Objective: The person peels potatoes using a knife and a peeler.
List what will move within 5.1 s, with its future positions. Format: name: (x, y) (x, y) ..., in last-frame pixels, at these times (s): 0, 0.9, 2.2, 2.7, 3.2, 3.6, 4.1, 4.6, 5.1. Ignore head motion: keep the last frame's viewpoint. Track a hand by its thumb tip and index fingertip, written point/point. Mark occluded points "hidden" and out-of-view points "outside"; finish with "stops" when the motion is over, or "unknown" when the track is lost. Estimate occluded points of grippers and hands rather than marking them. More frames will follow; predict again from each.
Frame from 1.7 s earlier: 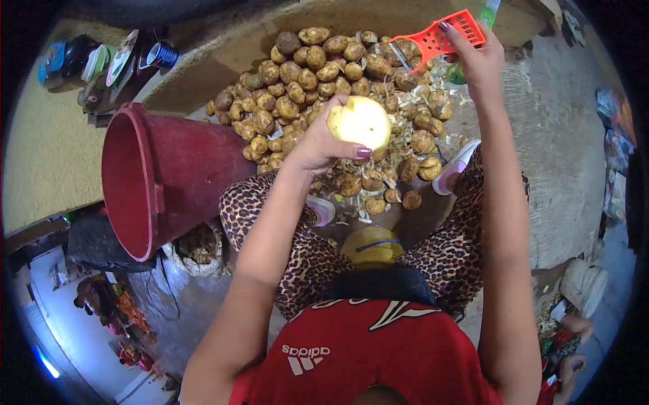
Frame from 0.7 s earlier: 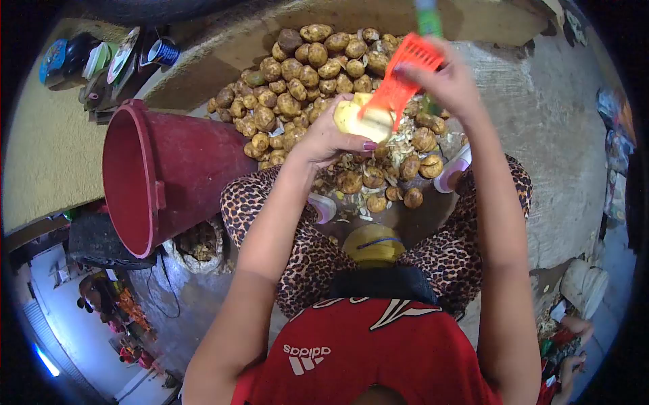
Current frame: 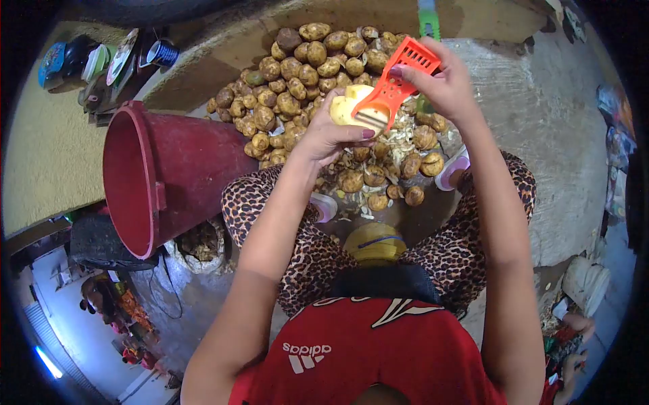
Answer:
peeled pale potato: (356, 111) (324, 99) (336, 94) (340, 100) (346, 114) (351, 123) (355, 204) (361, 233) (359, 220)
orange plastic peeler: (396, 85) (381, 143) (378, 88) (396, 75) (405, 74) (446, 75) (375, 194) (412, 189) (422, 177)
green-handled knife: (429, 22) (364, 111) (417, 50) (431, 38) (448, 30) (493, 54) (418, 137) (468, 163) (464, 165)
left hand: (370, 133)/(358, 92) (334, 113)/(328, 87) (317, 77)/(336, 77) (317, 81)/(341, 82) (318, 90)/(358, 97) (322, 104)/(350, 94) (341, 182)/(364, 180) (343, 211)/(372, 209) (343, 201)/(367, 199)
right hand: (402, 68)/(405, 57) (390, 143)/(388, 136) (387, 78)/(391, 67) (403, 64)/(402, 59) (412, 64)/(413, 54) (459, 62)/(457, 54) (386, 175)/(394, 159) (424, 180)/(432, 168) (435, 170)/(436, 158)

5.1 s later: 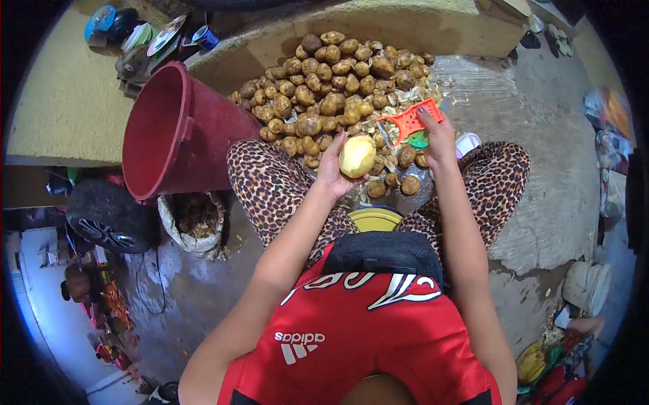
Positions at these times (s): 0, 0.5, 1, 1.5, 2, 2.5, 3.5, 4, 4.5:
peeled pale potato: (357, 156) (364, 161) (228, 98) hidden hidden hidden hidden hidden hidden
orange plastic peeler: (410, 122) (392, 132) (447, 106) (444, 101) (431, 56) (408, 56) (389, 116) (374, 143) (385, 145)
green-handled knife: (442, 109) (419, 96) (452, 123) (450, 117) (442, 68) (427, 35) (394, 74) (383, 115) (385, 103)
large brown potato: (349, 46) (349, 46) (349, 46) (349, 46) (349, 46) (353, 41) (320, 105) (337, 118) (344, 110)
left hand: (344, 135)/(364, 139) (359, 136)/(373, 140) (207, 103)/(233, 84) (151, 118)/(159, 114) (305, 47)/(298, 46) (354, 44)/(356, 38) (307, 87)/(327, 81) (319, 94)/(344, 101) (354, 123)/(349, 97)
right hand: (419, 112)/(420, 107) (397, 114)/(401, 110) (458, 100)/(454, 97) (455, 94)/(452, 91) (438, 46)/(438, 43) (414, 43)/(415, 41) (382, 104)/(383, 98) (382, 146)/(379, 137) (389, 137)/(386, 133)

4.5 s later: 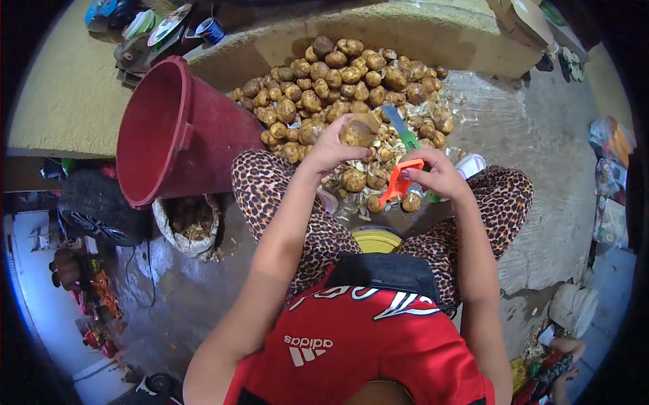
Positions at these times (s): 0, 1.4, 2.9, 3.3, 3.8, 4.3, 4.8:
orange plastic peeler: (400, 180) (379, 181) (372, 179) (378, 177) (387, 188) (391, 192) (379, 187)
green-handled knife: (405, 135) (377, 151) (374, 148) (386, 149) (391, 142) (387, 150) (382, 139)
left hand: (369, 152)/(365, 120) (364, 155)/(354, 118) (361, 155)/(357, 123) (363, 145)/(344, 111) (359, 151)/(365, 119) (355, 158)/(368, 127) (362, 151)/(371, 123)
right hand: (405, 173)/(402, 167) (391, 183)/(389, 176) (383, 180)/(377, 173) (387, 178)/(380, 172) (392, 178)/(390, 175) (392, 184)/(393, 182) (380, 178)/(376, 177)

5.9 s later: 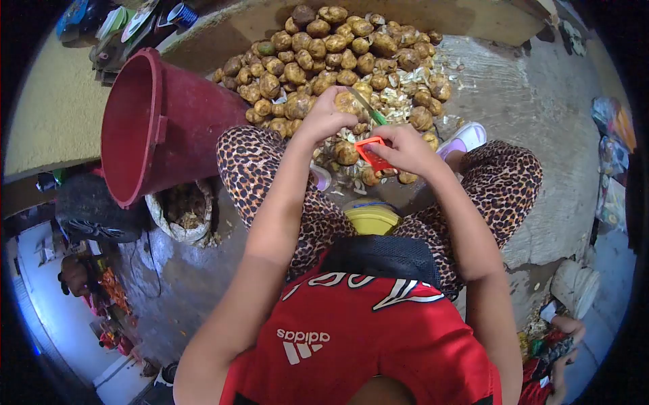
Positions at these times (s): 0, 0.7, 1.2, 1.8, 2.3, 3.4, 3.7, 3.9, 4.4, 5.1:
orange plastic peeler: (373, 154) (389, 160) (396, 161) (384, 168) (374, 164) (376, 170) (400, 172) (404, 162) (367, 139) (364, 133)
green-handled knife: (373, 112) (390, 108) (393, 109) (384, 115) (380, 114) (377, 116) (385, 115) (406, 104) (372, 113) (371, 107)
left hand: (356, 119)/(352, 92) (340, 105)/(362, 93) (339, 106)/(357, 95) (341, 109)/(362, 96) (339, 108)/(360, 100) (336, 107)/(362, 99) (336, 112)/(361, 94) (334, 107)/(351, 90) (337, 99)/(357, 93) (346, 102)/(349, 82)
right hand: (372, 148)/(377, 145) (390, 148)/(388, 146) (397, 151)/(395, 149) (383, 156)/(385, 155) (375, 155)/(375, 154) (372, 157)/(371, 156) (395, 157)/(394, 157) (404, 152)/(401, 148) (379, 146)/(382, 140) (378, 139)/(377, 134)

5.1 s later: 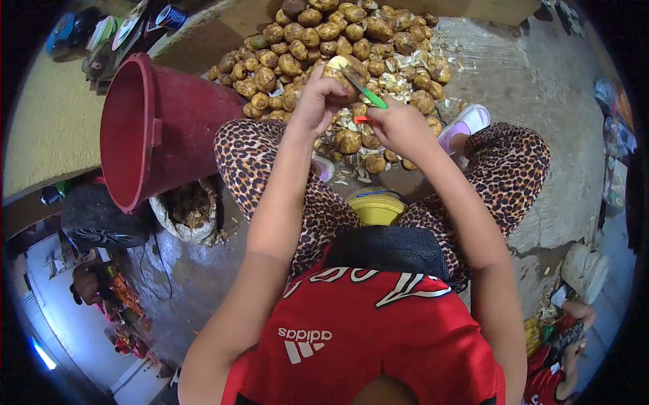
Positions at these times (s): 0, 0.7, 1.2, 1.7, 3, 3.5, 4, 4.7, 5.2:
orange plastic peeler: (362, 119) (363, 127) (372, 116) (367, 105) (387, 128) (401, 89) (397, 85) (392, 53) (401, 42)
green-handled knife: (367, 92) (365, 90) (363, 85) (361, 79) (365, 72) (401, 24) (398, 20) (435, 24) (441, 9)
large brown potato: (344, 79) (340, 75) (338, 75) (336, 72) (329, 68) (334, 65) (333, 68) (339, 69) (347, 73)
left hand: (340, 88)/(343, 67) (334, 86)/(340, 68) (330, 84)/(337, 74) (338, 82)/(334, 59) (343, 77)/(335, 58) (322, 67)/(334, 49) (355, 82)/(337, 56) (362, 85)/(332, 58) (360, 84)/(346, 61)
right hand: (377, 125)/(376, 120) (377, 129)/(378, 124) (387, 119)/(388, 113) (382, 106)/(380, 101) (385, 108)/(381, 108) (403, 58)/(399, 63) (399, 56)/(396, 59) (402, 33)/(399, 33) (405, 26)/(412, 25)

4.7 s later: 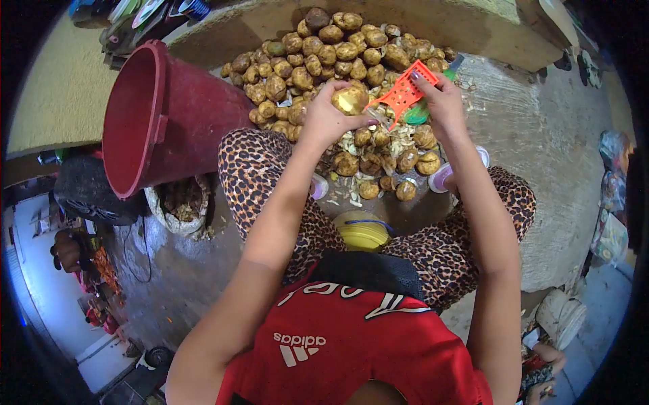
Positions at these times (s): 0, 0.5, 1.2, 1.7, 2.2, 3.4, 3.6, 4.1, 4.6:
orange plastic peeler: (404, 94) (415, 84) (406, 87) (435, 71) (404, 82) (380, 94) (440, 52) (363, 152) (359, 142)
green-handled knife: (450, 72) (460, 57) (444, 47) (474, 44) (444, 52) (421, 43) (491, 32) (356, 122) (356, 114)
large brown potato: (350, 100) (357, 107) (373, 127) (379, 118) (361, 113) (364, 114) (359, 116) (338, 99) (339, 100)
left hand: (369, 120)/(346, 88) (368, 120)/(359, 93) (383, 143)/(385, 114) (375, 119)/(376, 108) (349, 95)/(368, 99) (349, 91)/(364, 94) (347, 94)/(360, 95) (320, 85)/(332, 86) (321, 87)/(330, 88)
right hand: (417, 77)/(414, 74) (421, 69)/(428, 69) (411, 73)/(416, 62) (438, 58)/(442, 53) (409, 65)/(411, 60) (384, 81)/(393, 72) (439, 44)/(446, 42) (380, 149)/(376, 144) (375, 142)/(370, 137)

